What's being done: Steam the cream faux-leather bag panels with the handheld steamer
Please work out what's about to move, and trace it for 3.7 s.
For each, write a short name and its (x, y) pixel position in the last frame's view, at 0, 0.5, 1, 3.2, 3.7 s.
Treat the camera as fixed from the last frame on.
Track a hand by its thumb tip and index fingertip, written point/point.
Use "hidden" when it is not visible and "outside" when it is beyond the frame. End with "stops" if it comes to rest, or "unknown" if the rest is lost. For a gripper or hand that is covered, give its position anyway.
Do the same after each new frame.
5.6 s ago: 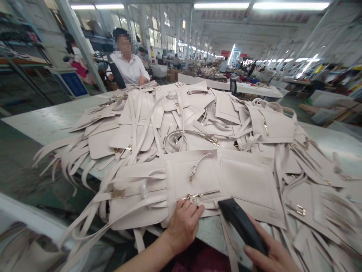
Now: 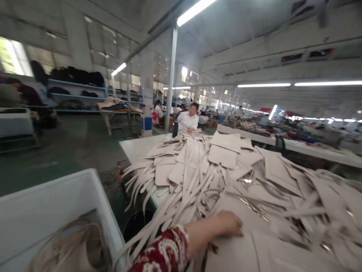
cream bag panel with straps: (255, 246) outside outside outside outside
left hand: (242, 239)/(236, 233) (238, 238)/(239, 228) (245, 255)/(245, 236) outside outside

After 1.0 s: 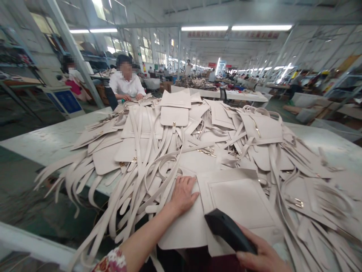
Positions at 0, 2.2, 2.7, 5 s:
black handheld steamer: (229, 230) (295, 241) (297, 238) hidden
cream bag panel with straps: (212, 210) (209, 203) (209, 203) (218, 190)
left hand: (198, 193)/(197, 180) (254, 229)/(258, 210) (253, 228)/(261, 213) (208, 229)/(212, 206)
right hand: (239, 253)/(223, 221) (307, 258)/(295, 239) (300, 236)/(293, 223) unknown

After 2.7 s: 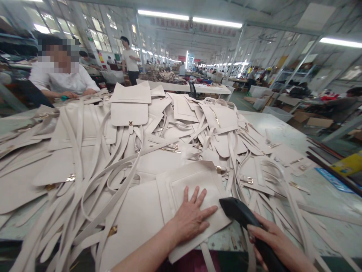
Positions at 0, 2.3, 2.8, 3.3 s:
black handheld steamer: (247, 222) hidden (180, 246) (181, 237)
cream bag panel with straps: (169, 212) (176, 196) (177, 197) (179, 194)
left hand: (212, 225)/(219, 207) (164, 246)/(170, 215) (164, 232)/(166, 205) (165, 230)/(166, 206)

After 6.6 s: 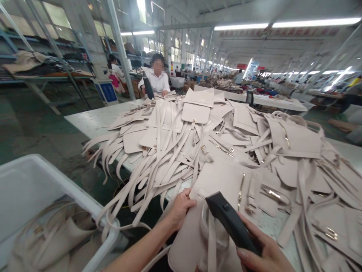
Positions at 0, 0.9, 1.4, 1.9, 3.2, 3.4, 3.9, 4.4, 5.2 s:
black handheld steamer: (232, 222) (221, 207) (233, 210) (244, 213) (268, 203) (255, 195) (236, 176) (236, 180) (232, 184)
cream bag panel with straps: (212, 212) (216, 218) (219, 215) (222, 199) (210, 206) (208, 205) (214, 204) stops
left hand: (199, 203)/(201, 191) (201, 204)/(203, 190) (205, 192)/(205, 185) (206, 198)/(208, 184) (190, 191)/(192, 188) (203, 178)/(203, 174) (206, 183)/(206, 178) stops
right hand: (234, 245)/(226, 211) (221, 226)/(223, 197) unknown

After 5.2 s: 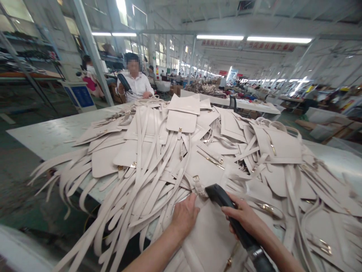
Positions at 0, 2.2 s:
cream bag panel with straps: (206, 238) (173, 255)
left hand: (196, 210)/(196, 201) outside

